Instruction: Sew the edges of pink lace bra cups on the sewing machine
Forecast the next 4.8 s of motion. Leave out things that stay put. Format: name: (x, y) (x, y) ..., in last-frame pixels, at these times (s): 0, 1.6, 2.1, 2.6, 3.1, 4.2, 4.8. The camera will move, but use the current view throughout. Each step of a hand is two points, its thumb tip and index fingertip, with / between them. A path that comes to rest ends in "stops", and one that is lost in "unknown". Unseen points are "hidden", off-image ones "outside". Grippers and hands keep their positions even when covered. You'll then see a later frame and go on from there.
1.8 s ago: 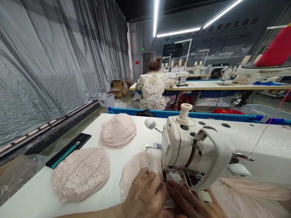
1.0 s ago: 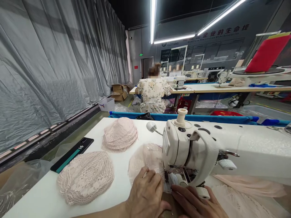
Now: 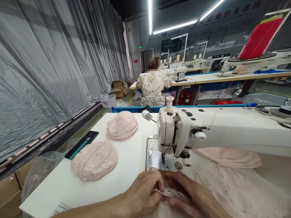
pink lace and mesh bra cup: (167, 203) (162, 172) (161, 166) (162, 167) (161, 166) (158, 163) (158, 154)
right hand: (180, 193)/(175, 179) (181, 183)/(176, 167) (185, 180)/(179, 175) (189, 182)/(181, 180) unknown

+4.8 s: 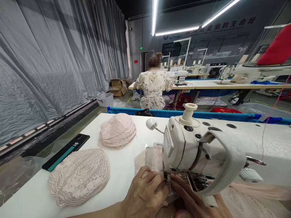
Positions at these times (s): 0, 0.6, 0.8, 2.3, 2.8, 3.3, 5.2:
pink lace and mesh bra cup: (156, 170) (157, 172) (155, 173) (154, 171) (151, 158) (127, 195) hidden
left hand: (180, 197)/(177, 187) (177, 196)/(174, 198) (176, 194)/(173, 200) (172, 195)/(169, 203) (163, 177)/(168, 172) outside/(150, 212) unknown
right hand: (186, 209)/(180, 184) (196, 202)/(191, 197) (193, 212)/(187, 193) unknown

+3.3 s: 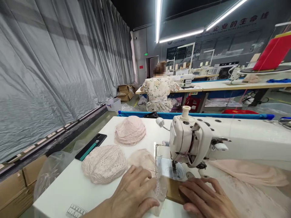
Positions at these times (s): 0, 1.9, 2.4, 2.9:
pink lace and mesh bra cup: (146, 176) outside outside (139, 183)
left hand: (170, 201)/(164, 189) outside outside (165, 163)/(165, 166)

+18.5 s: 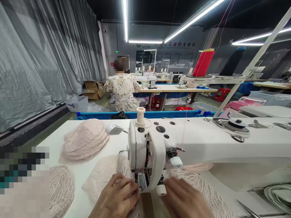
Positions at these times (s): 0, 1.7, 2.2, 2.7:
pink lace and mesh bra cup: (111, 177) (108, 182) stops
pink openwork lace panel: hidden (163, 215) (166, 201) (168, 190)
left hand: (150, 195)/(153, 193) (149, 194)/(147, 200) stops

